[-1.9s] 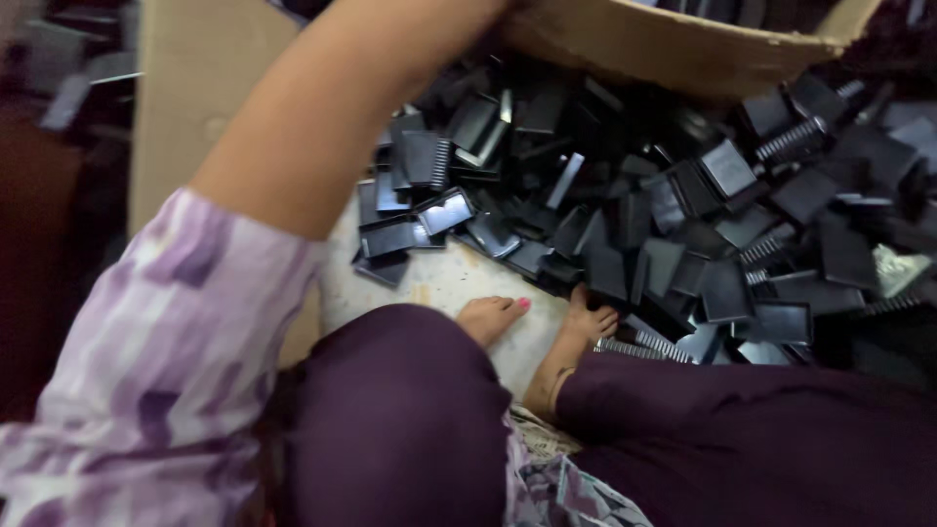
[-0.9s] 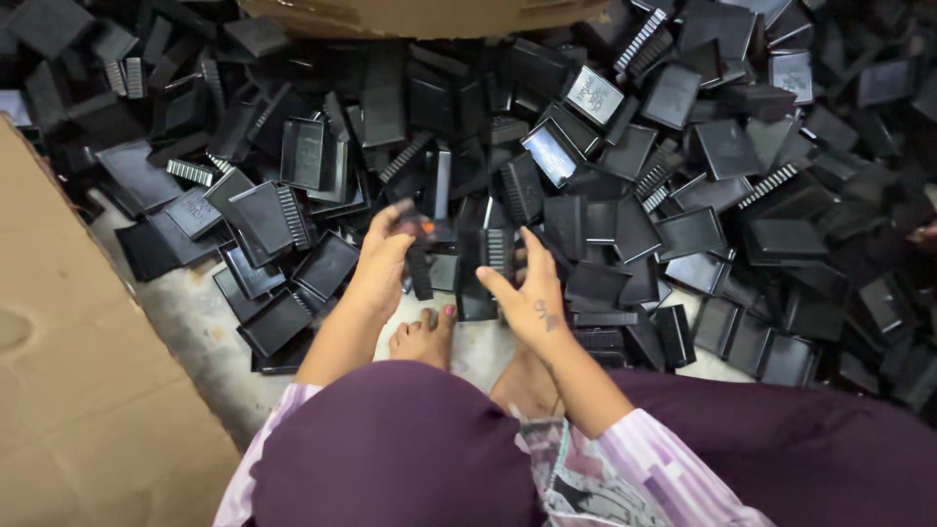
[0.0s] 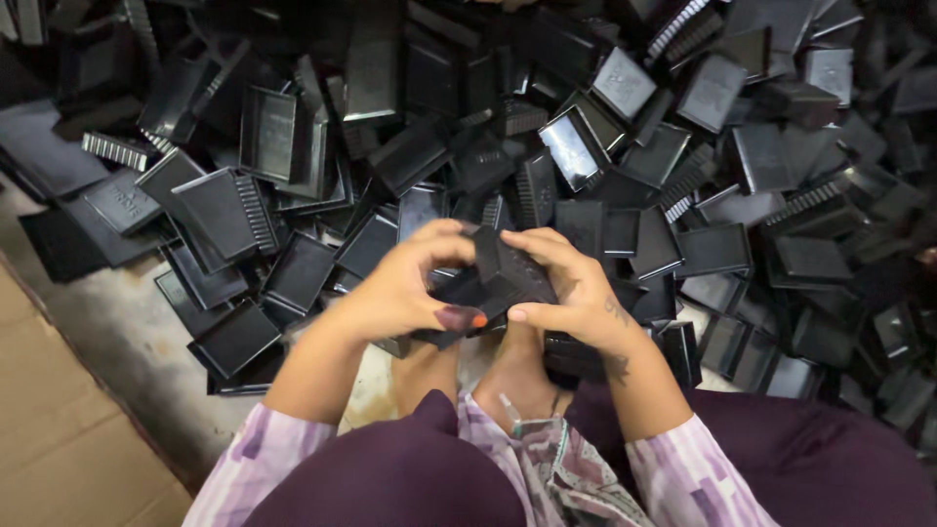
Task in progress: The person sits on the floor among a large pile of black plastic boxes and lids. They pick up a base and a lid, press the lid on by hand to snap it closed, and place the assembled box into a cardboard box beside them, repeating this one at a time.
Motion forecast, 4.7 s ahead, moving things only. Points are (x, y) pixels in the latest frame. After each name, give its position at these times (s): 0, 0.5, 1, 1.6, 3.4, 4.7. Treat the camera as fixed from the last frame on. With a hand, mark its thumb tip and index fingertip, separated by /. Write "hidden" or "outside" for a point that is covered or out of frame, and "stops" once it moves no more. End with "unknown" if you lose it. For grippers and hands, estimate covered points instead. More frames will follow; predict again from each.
black ribbed plastic box half: (515, 275) (496, 274) (498, 250) (630, 89) hidden hidden
black plastic box half: (463, 285) (456, 261) (477, 245) (623, 92) hidden hidden
black plastic box half: hidden hidden hidden hidden (408, 322) (438, 295)
left hand: (471, 321)/(474, 263) (464, 313)/(466, 196) (477, 276)/(470, 208) (412, 314)/(390, 260) (427, 343)/(394, 308) (417, 324)/(406, 270)
right hand: (510, 314)/(505, 234) (497, 313)/(500, 238) (483, 303)/(505, 221) (558, 123)/(596, 139) (517, 81)/(564, 11) (460, 323)/(456, 266)

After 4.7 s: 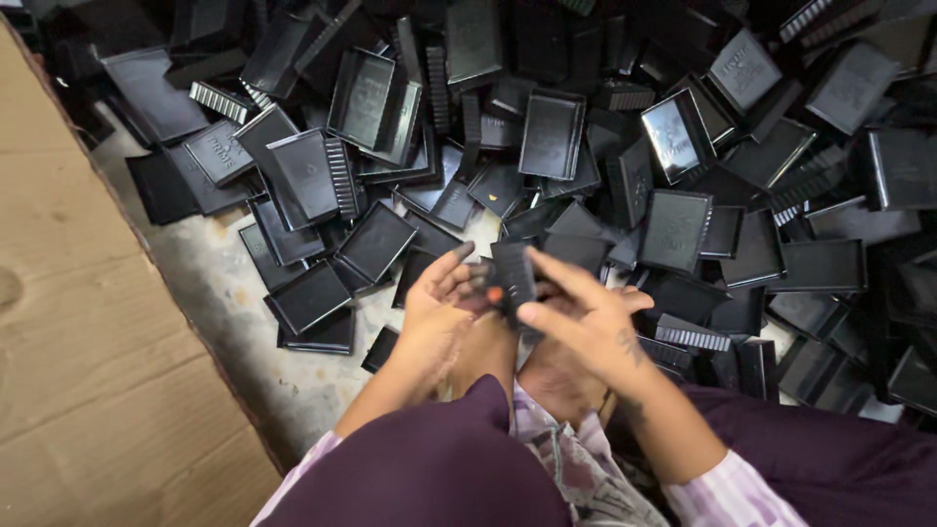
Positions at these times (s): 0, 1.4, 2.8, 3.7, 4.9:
black plastic box tray: (375, 242) (379, 249) (520, 276) hidden hidden
black plastic box half: hidden hidden (487, 340) (482, 345) (544, 280)
left hand: (480, 306)/(473, 250) (439, 316)/(408, 251) (503, 292)/(496, 244) (469, 292)/(511, 298) (543, 314)/(534, 245)
right hand: (529, 311)/(530, 251) (820, 48)/outside (525, 334)/(537, 253) outside (552, 324)/(572, 256)

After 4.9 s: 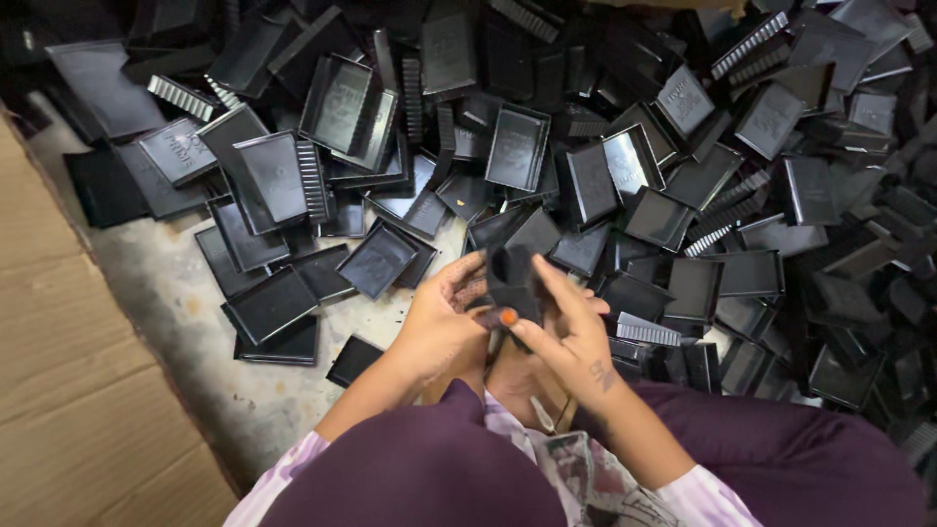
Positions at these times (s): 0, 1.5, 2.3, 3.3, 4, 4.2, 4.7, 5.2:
black plastic box tray: (376, 259) (416, 245) (463, 270) (494, 282) hidden hidden hidden hidden
black plastic box lid: hidden (545, 275) (477, 269) (504, 275) hidden hidden hidden hidden
black plastic box tray: (322, 274) (322, 274) (322, 274) (322, 274) (337, 280) (297, 292) (330, 271) (541, 248)
black plastic box lid: (356, 362) (356, 362) (356, 362) (356, 362) (356, 362) (363, 386) hidden hidden
left hand: (511, 318)/(501, 253) (432, 289)/(383, 243) (458, 310)/(446, 250) (471, 294)/(454, 233) (337, 314)/(276, 271) (262, 263)/(273, 270) (332, 288)/(322, 270) (509, 268)/(500, 235)
right hand: (519, 327)/(537, 262) (564, 322)/(580, 273) (469, 301)/(470, 234) (504, 311)/(504, 266) (416, 341)/(401, 318) (395, 410)/(332, 392) (453, 277)/(468, 193) (603, 384)/(623, 296)

